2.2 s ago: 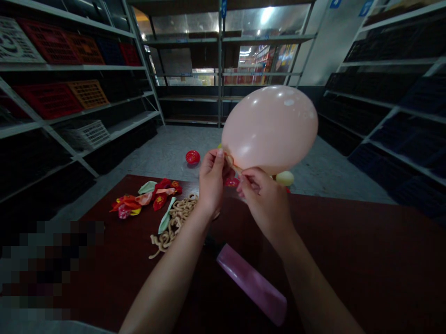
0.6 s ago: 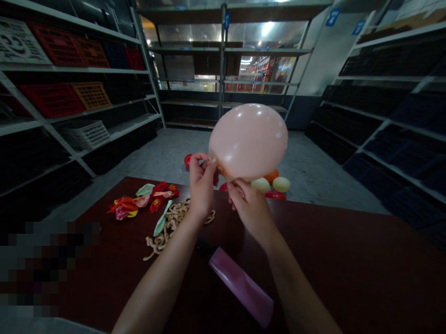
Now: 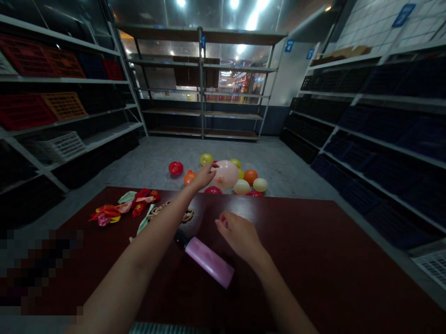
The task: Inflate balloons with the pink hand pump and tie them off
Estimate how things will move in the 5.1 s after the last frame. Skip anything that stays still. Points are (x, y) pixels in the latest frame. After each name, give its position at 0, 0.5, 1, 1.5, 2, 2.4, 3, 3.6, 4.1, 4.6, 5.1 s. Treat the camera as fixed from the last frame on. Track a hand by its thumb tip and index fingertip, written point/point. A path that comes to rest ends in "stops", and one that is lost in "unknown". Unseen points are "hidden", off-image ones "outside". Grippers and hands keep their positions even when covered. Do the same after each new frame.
pink hand pump: (206, 260) (199, 249) (216, 242) (222, 243) (226, 248) (224, 244) (217, 254) (200, 273) (201, 271) (201, 273) (188, 284)
pale mint green balloon: (144, 223) (144, 221) (144, 219) (168, 220) (207, 247) (215, 249) (189, 227) (152, 208) (165, 209) (165, 215) (148, 233)
left hand: (215, 173)/(219, 168) (155, 208)/(159, 203) (149, 220)/(144, 217) (166, 218)/(171, 215) (210, 239)/(211, 232) (214, 236)/(215, 251) (193, 226)/(193, 226) (163, 196)/(168, 186) (180, 200)/(182, 190) (181, 207)/(185, 201) (163, 207)/(174, 211)
right hand: (217, 221)/(219, 225) (207, 262)/(210, 242) (216, 250)/(223, 233) (221, 249)/(223, 238) (229, 248)/(224, 240) (228, 244)/(222, 240) (222, 252)/(216, 242) (202, 278)/(203, 258) (203, 276)/(204, 261) (205, 275)/(204, 260) (193, 288)/(195, 266)

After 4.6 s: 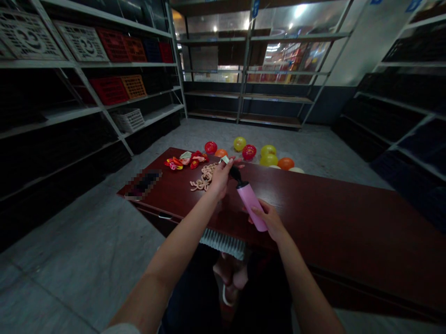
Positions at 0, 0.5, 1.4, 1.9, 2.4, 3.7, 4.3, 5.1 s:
pink hand pump: (249, 201) (242, 204) (230, 199) (232, 198) (248, 195) (217, 218) (215, 201) (235, 196)
pale mint green balloon: (225, 160) (216, 167) (198, 166) (185, 161) (178, 143) (156, 149) (165, 174) (153, 159)
left hand: (234, 158)/(236, 156) (222, 155)/(229, 160) (215, 151)/(219, 164) (199, 154)/(199, 161) (197, 134)/(202, 151) (177, 143)/(173, 154) (187, 165)/(186, 178) (176, 154)/(178, 163)
right hand: (250, 207)/(247, 201) (241, 212)/(240, 203) (229, 211)/(235, 197) (236, 210)/(241, 201) (252, 201)/(257, 192) (211, 220)/(215, 224) (216, 215)/(223, 204) (245, 203)/(246, 193)

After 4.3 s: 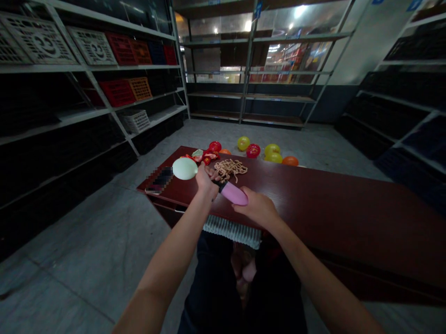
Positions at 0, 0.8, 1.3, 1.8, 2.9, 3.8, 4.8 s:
pink hand pump: (232, 193) (249, 189) (260, 186) (251, 187) (253, 186) (256, 184) (256, 183)
pale mint green balloon: (185, 168) (173, 155) (208, 156) (196, 158) hidden (199, 137) (182, 122)
left hand: (205, 160)/(204, 172) (192, 150)/(195, 158) (226, 151)/(233, 165) (215, 153)/(219, 163) unknown
right hand: (233, 206)/(239, 196) (257, 196)/(258, 187) (262, 195)/(267, 185) (259, 194)/(260, 185) stops

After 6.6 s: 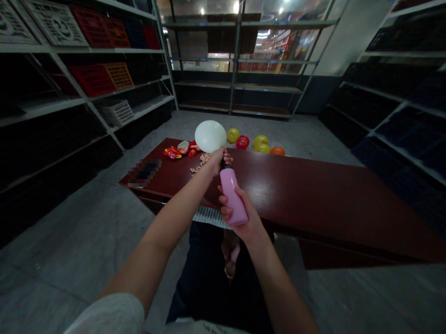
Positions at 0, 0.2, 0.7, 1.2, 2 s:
pink hand pump: (232, 193) (231, 210) (242, 221) (233, 221) (225, 217)
pale mint green balloon: (210, 136) (203, 134) (220, 141) (215, 149) (207, 145)
left hand: (231, 149)/(225, 151) (222, 145)/(217, 149) (239, 155)/(234, 161) (234, 163)/(227, 166) (228, 157)/(218, 161)
right hand: (232, 188)/(221, 188) (234, 206)/(221, 207) (247, 211)/(228, 209) (238, 216)/(221, 214) (226, 213)/(210, 213)

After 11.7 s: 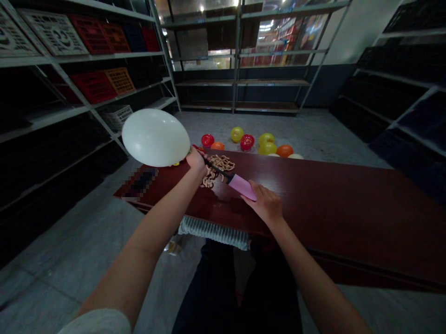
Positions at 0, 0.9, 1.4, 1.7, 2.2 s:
pink hand pump: (239, 185) (242, 183) (239, 209) (229, 209) (233, 207)
pale mint green balloon: (156, 137) (179, 143) (144, 135) (170, 138) (190, 126)
left hand: (197, 147)/(197, 152) (215, 156)/(220, 162) (186, 143)/(182, 148) (202, 146)/(196, 152) (225, 148)/(218, 152)
right hand: (245, 193)/(249, 182) (247, 192)/(252, 181) (237, 214)/(238, 210) (229, 200)/(214, 212) (232, 205)/(219, 208)

